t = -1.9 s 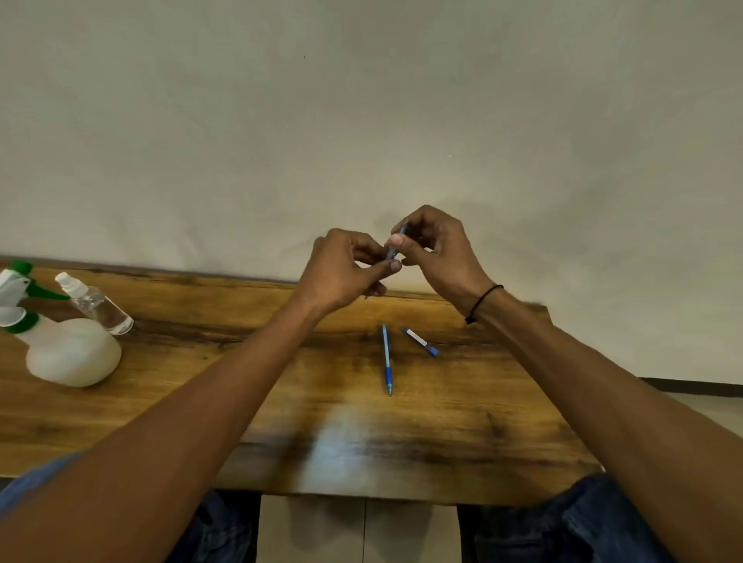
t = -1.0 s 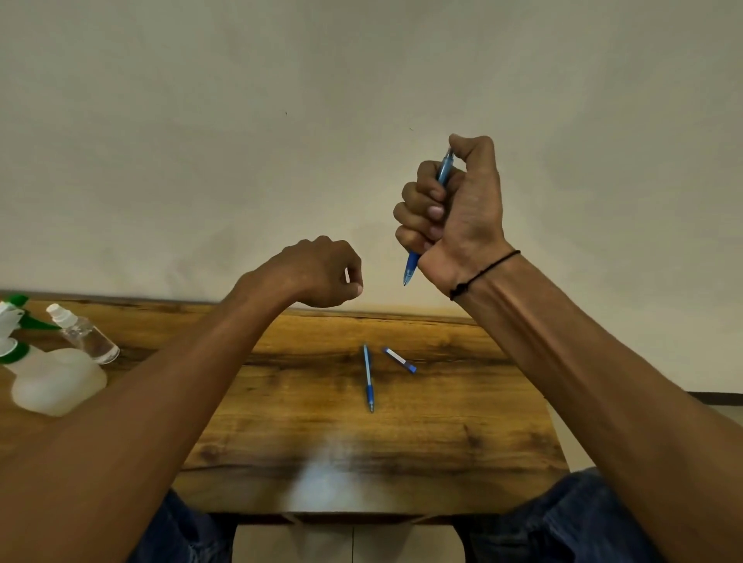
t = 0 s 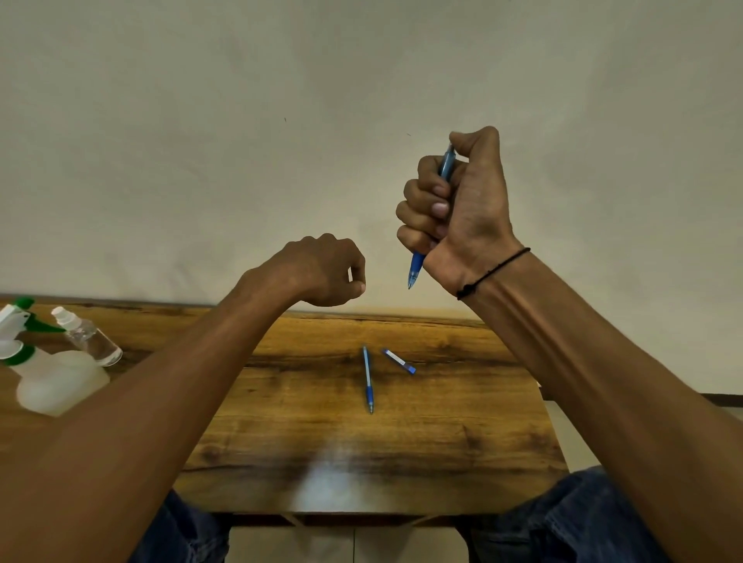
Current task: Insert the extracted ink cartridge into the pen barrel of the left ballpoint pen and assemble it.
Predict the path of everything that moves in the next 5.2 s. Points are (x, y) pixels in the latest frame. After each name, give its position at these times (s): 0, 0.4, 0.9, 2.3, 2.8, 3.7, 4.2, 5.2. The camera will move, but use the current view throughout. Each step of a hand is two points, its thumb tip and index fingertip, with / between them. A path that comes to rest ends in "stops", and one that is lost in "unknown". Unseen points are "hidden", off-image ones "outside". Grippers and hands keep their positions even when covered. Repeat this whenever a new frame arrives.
blue mechanical pencil: (432, 217) (437, 217) (435, 220) (436, 225) (441, 231) (443, 232) (439, 236) (411, 277)
left hand: (362, 285)/(359, 284) (363, 287)/(360, 286) (364, 288)/(361, 288) (364, 293)/(363, 292) (365, 294)/(364, 293) (368, 296)/(367, 294) (367, 297)/(364, 295) (396, 274)/(400, 298)
right hand: (452, 140)/(451, 192) (457, 141)/(456, 192) (456, 146)/(454, 195) (451, 153)/(452, 197) (460, 167)/(461, 203) (460, 176)/(460, 203) (454, 181)/(456, 206) (428, 230)/(407, 239)

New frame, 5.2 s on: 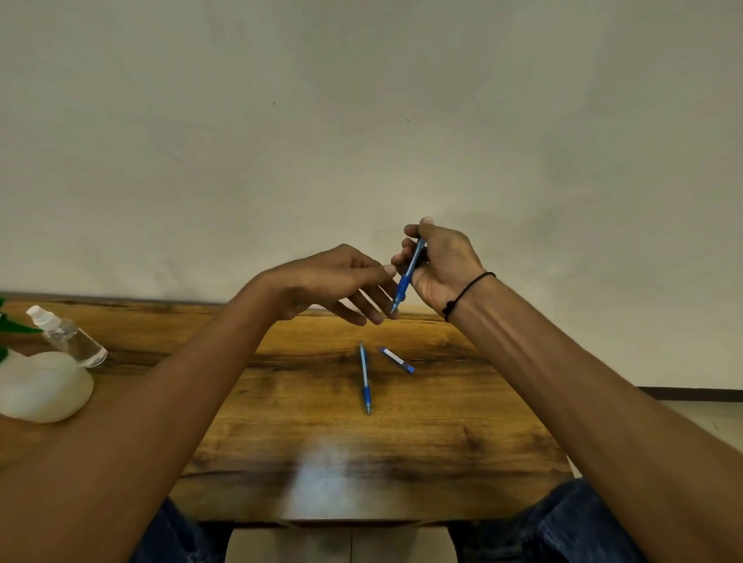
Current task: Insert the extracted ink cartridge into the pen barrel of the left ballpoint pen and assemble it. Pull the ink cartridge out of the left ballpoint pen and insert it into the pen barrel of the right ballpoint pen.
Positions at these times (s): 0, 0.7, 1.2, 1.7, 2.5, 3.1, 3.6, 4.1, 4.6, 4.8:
blue mechanical pencil: (409, 274) (365, 321) (327, 374) (335, 379) stops
blue mechanical pencil: (365, 380) (365, 380) (365, 380) (349, 378) (344, 311) (358, 334) (362, 373) (367, 381) stops
left hand: (393, 271)/(397, 296) (338, 319)/(336, 325) (326, 319)/(328, 322) (325, 317)/(323, 323) (363, 289)/(353, 293) (371, 310)/(363, 309) (368, 347)/(350, 355) (366, 359)/(354, 357) (364, 348)/(350, 352) (375, 326)/(365, 320)
right hand: (426, 224)/(404, 234) (353, 317)/(380, 296) (325, 370)/(336, 336) (357, 358)/(366, 345) (369, 294)/(370, 285) (381, 281)/(382, 283) (379, 349)/(383, 347) (380, 365)/(380, 352) (406, 369)/(406, 350) (404, 352)/(410, 336)

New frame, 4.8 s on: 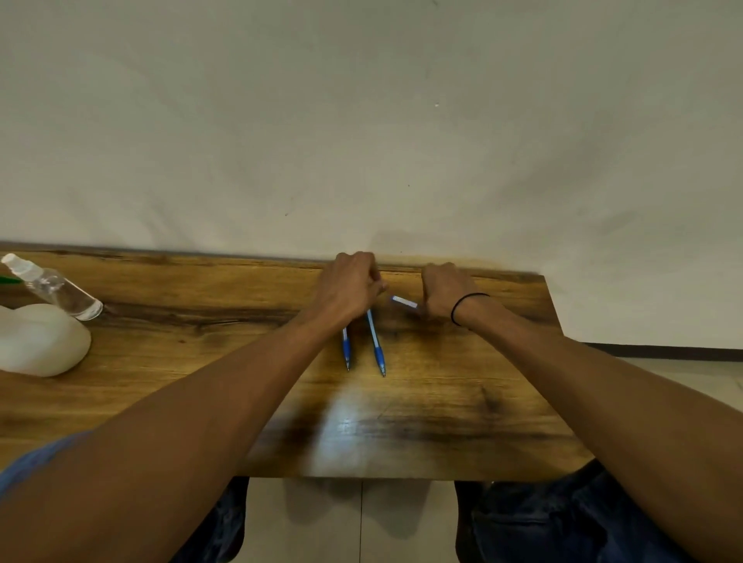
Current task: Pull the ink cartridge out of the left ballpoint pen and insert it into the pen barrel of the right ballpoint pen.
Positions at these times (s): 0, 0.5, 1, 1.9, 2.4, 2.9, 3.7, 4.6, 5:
small pencil lead case with white label: (405, 302) (389, 264) (377, 264) (391, 278) (403, 257) (385, 242) (387, 242) stops
small blue lead case cap: hidden hidden (410, 254) (419, 319) stops
left hand: (388, 280)/(377, 273) (406, 259)/(407, 272) (393, 254)/(394, 276) (396, 264)/(408, 260) (403, 252)/(403, 242) (305, 192)/(389, 207) (298, 207)/(385, 199) (300, 203)/(388, 195) (297, 200)/(386, 192)
right hand: (419, 308)/(426, 291) (401, 260)/(405, 261) (414, 254)/(414, 250) (422, 286)/(416, 274) (402, 266)/(405, 257) (397, 244)/(382, 221) (412, 237)/(372, 229) (421, 241)/(373, 230) (419, 241)/(375, 234)

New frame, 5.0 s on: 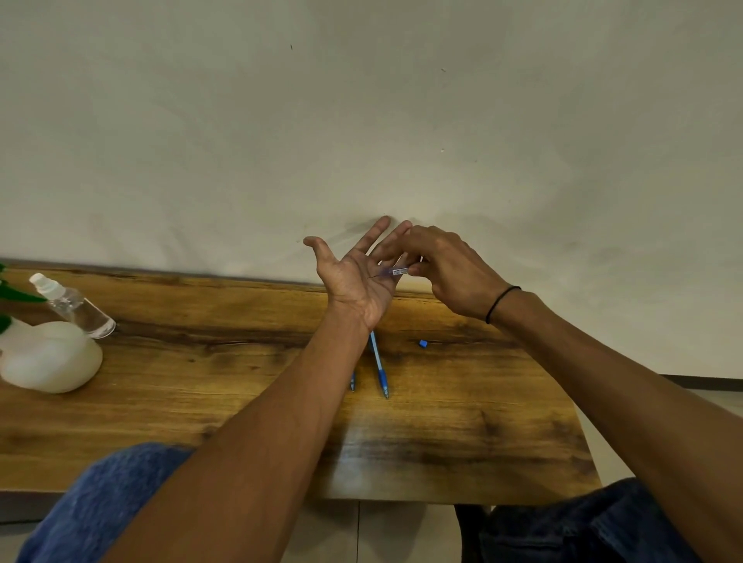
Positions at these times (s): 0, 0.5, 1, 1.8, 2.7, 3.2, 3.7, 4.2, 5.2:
small pencil lead case with white label: (399, 272) (403, 267) (401, 270) (405, 260) (419, 238) (422, 233) (420, 226) (402, 234) (399, 247)
thin graphite pencil lead: hidden hidden (375, 272) (380, 257) (395, 230) hidden hidden hidden hidden
left hand: (312, 230)/(393, 224) (308, 225)/(384, 221) (311, 222)/(386, 216) (313, 208)/(391, 204) (365, 230)/(377, 231) (394, 244)/(399, 232) (358, 200)/(376, 211) (304, 197)/(364, 199) (311, 204)/(384, 204)
right hand: (424, 270)/(384, 263) (418, 268)/(394, 262) (415, 269)/(393, 261) (417, 258)/(405, 251) (432, 243)/(421, 233) (436, 238)/(424, 227) (431, 237)/(423, 218) (416, 242)/(409, 221) (423, 237)/(391, 226)

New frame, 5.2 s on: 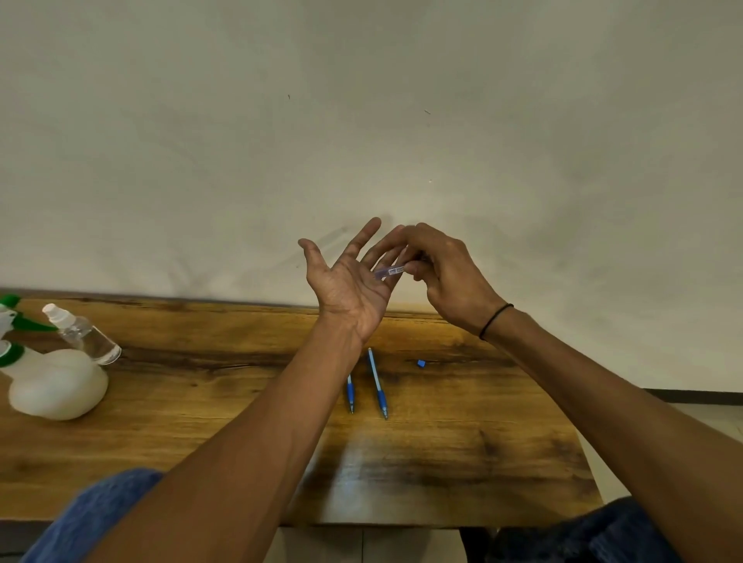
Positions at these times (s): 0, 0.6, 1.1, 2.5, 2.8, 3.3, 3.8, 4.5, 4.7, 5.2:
small pencil lead case with white label: (394, 272) (394, 273) (403, 264) (427, 243) (433, 236) (379, 246) (377, 247) (376, 258) stops
small blue lead case cap: (421, 363) (421, 363) (421, 363) (421, 363) (421, 363) (421, 363) (421, 363) (421, 363) (419, 353) (411, 324)
thin graphite pencil lead: hidden (367, 279) (377, 264) (399, 241) (369, 226) (377, 231) (374, 222) (375, 231) stops
left hand: (309, 234)/(379, 230) (309, 230)/(380, 226) (312, 223)/(377, 223) (387, 242)/(389, 245) (359, 235)/(362, 238) (366, 242)/(370, 245) (362, 229)/(366, 234) (365, 237)/(367, 242) (368, 239)/(371, 244) (362, 239)/(363, 243)
right hand: (415, 261)/(385, 252) (415, 267)/(393, 258) (417, 260)/(403, 251) (443, 246)/(430, 228) (448, 244)/(433, 234) (381, 259)/(383, 256) (386, 273)/(385, 265) (418, 349)/(415, 336) (419, 367)/(414, 350) (409, 316)/(407, 317)

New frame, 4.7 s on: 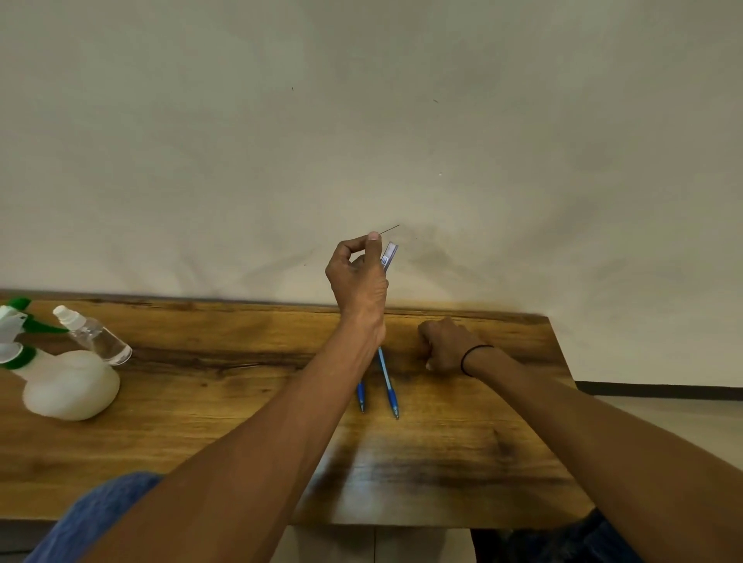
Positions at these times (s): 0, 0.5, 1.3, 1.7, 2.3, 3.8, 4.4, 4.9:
small pencil lead case with white label: (387, 258) (382, 259) (391, 270) (390, 279) (394, 285) (419, 353) stops
small blue lead case cap: (430, 351) (422, 319) (405, 258) (402, 275) (409, 282) (436, 361) stops
thin graphite pencil lead: (387, 230) (382, 232) (388, 236) (385, 235) (390, 248) hidden hidden hidden
left hand: (376, 236)/(379, 241) (370, 236)/(371, 240) (373, 239)/(372, 244) (370, 238)/(370, 242) (374, 248)/(373, 250) (405, 310)/(396, 309) (384, 345)/(365, 350) (396, 361)/(378, 358)
right hand: (429, 366)/(424, 348) (419, 313)/(417, 314) (407, 259)/(411, 255) (405, 271)/(406, 266) (410, 283)/(408, 278) (406, 320)/(408, 319) (415, 314)/(419, 315) (413, 315)/(417, 315)

